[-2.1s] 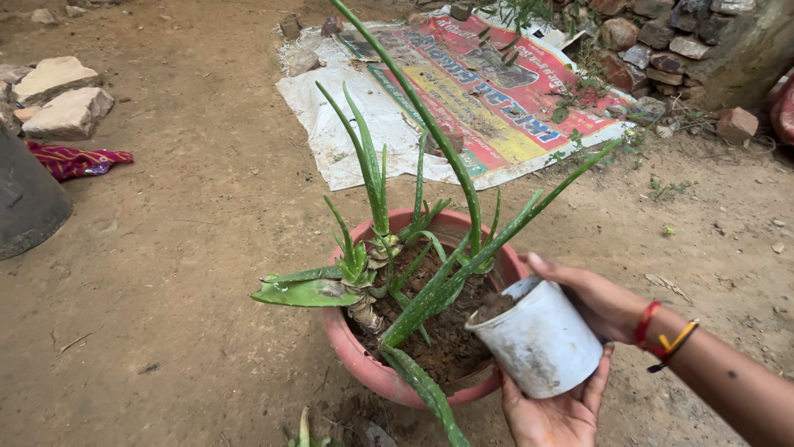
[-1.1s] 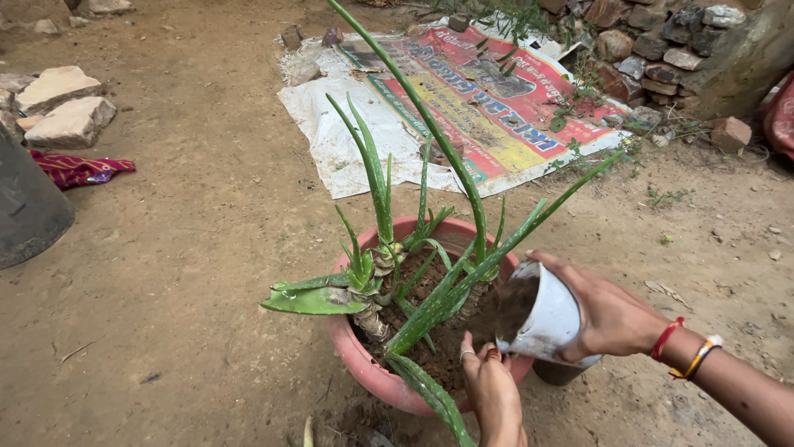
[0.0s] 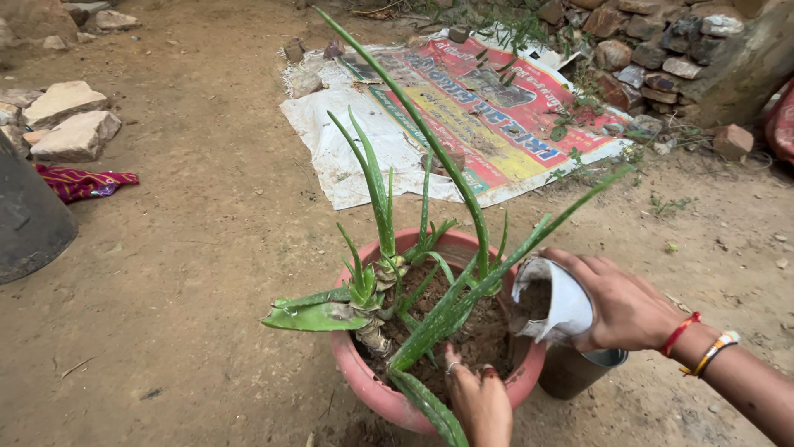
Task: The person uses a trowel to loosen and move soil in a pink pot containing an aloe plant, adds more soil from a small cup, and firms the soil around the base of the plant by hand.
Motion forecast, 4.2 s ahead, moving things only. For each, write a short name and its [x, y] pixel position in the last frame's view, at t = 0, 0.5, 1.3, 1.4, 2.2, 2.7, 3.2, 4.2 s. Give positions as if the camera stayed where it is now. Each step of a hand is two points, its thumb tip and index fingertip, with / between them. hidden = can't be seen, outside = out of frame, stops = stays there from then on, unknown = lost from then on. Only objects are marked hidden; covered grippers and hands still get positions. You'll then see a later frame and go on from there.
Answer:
white plastic cup: [551, 302] [526, 348] [564, 281] [551, 274] [532, 234] [525, 230] [517, 230] [497, 226]
left hand: [485, 370]/[444, 347] [435, 361]/[363, 347] [538, 372]/[462, 329] [517, 345]/[406, 313] [448, 247]/[451, 247] [477, 247]/[476, 256] [456, 197]/[465, 207] [346, 168]/[334, 170]
right hand: [572, 346]/[537, 249] [545, 387]/[502, 281] [582, 327]/[577, 230] [569, 313]/[566, 224] [544, 273]/[546, 202] [533, 269]/[538, 196] [530, 270]/[536, 195] [506, 268]/[504, 192]

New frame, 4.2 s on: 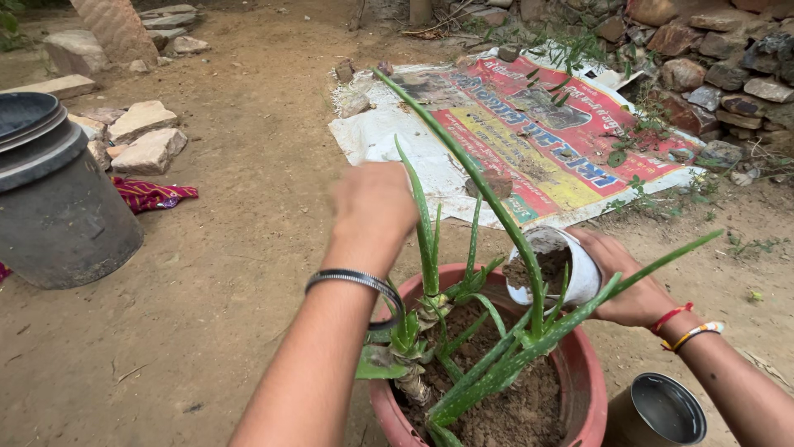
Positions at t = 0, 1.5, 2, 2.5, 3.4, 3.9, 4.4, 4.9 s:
white plastic cup: [553, 267] [527, 273] [552, 275] [671, 363] outside outside outside outside
aloe plant with long speckled leaves: [466, 391] [466, 391] [466, 391] [466, 391] [488, 371] [478, 382] stops
left hand: [399, 204]/[386, 204] [457, 307]/[461, 289] [464, 309]/[475, 286] [473, 308]/[478, 292] [564, 392]/[565, 387] outside outside outside
right hand: [563, 313]/[563, 231] [559, 307]/[519, 239] [567, 302]/[535, 233] [706, 415]/[677, 292] outside/[705, 416] outside outside outside

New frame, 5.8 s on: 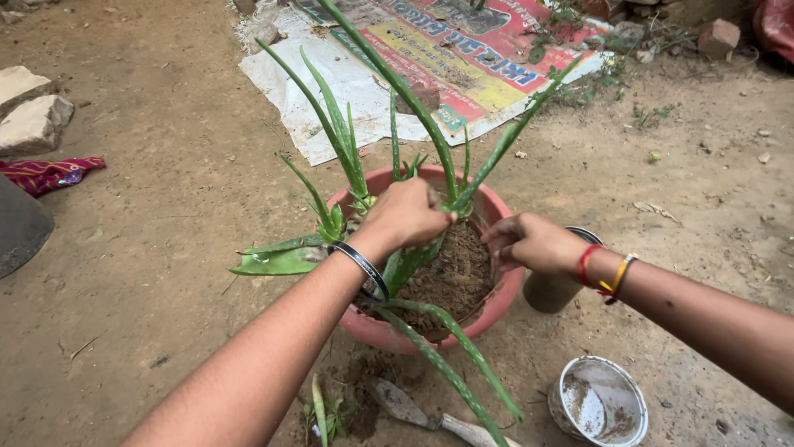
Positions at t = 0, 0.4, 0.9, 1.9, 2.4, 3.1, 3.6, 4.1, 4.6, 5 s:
aloe plant with long speckled leaves: [404, 263] [400, 270] [404, 277] [410, 273] [411, 270] [410, 267] [413, 272] [410, 273] [414, 274] [417, 276]
left hand: [451, 220]/[431, 234] [476, 253]/[456, 265] [438, 262]/[420, 272] [438, 257]/[443, 262] [428, 261]/[396, 244] [421, 257]/[409, 243] [399, 248]/[393, 245] [393, 257]/[393, 249] [404, 254]/[398, 248] [422, 253]/[417, 248]
right hand: [500, 252]/[481, 243] [505, 269]/[498, 270] [473, 295]/[473, 283] [545, 263]/[533, 272] [493, 248]/[493, 247] [453, 279]/[444, 264] [417, 298]/[415, 310] [401, 286]/[408, 298] [411, 262]/[408, 259] [424, 250]/[412, 245]

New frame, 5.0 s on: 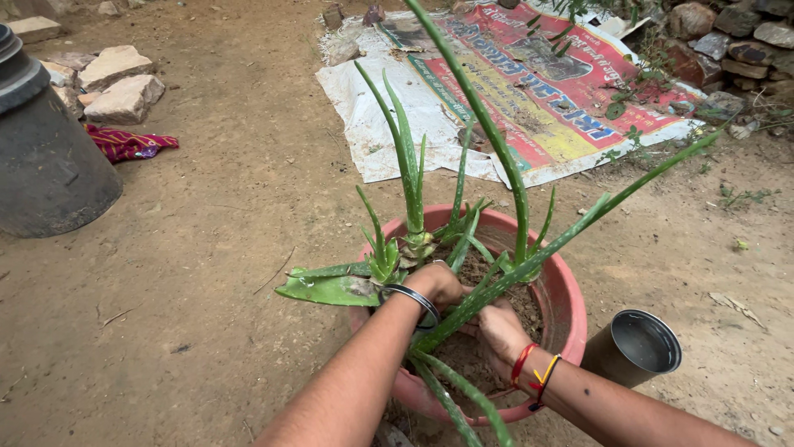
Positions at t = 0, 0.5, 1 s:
left hand: [461, 300]/[456, 293] [439, 300]/[438, 298] [446, 290]/[439, 285]
right hand: [466, 301]/[452, 291] [473, 373]/[456, 352] [490, 386]/[467, 347]

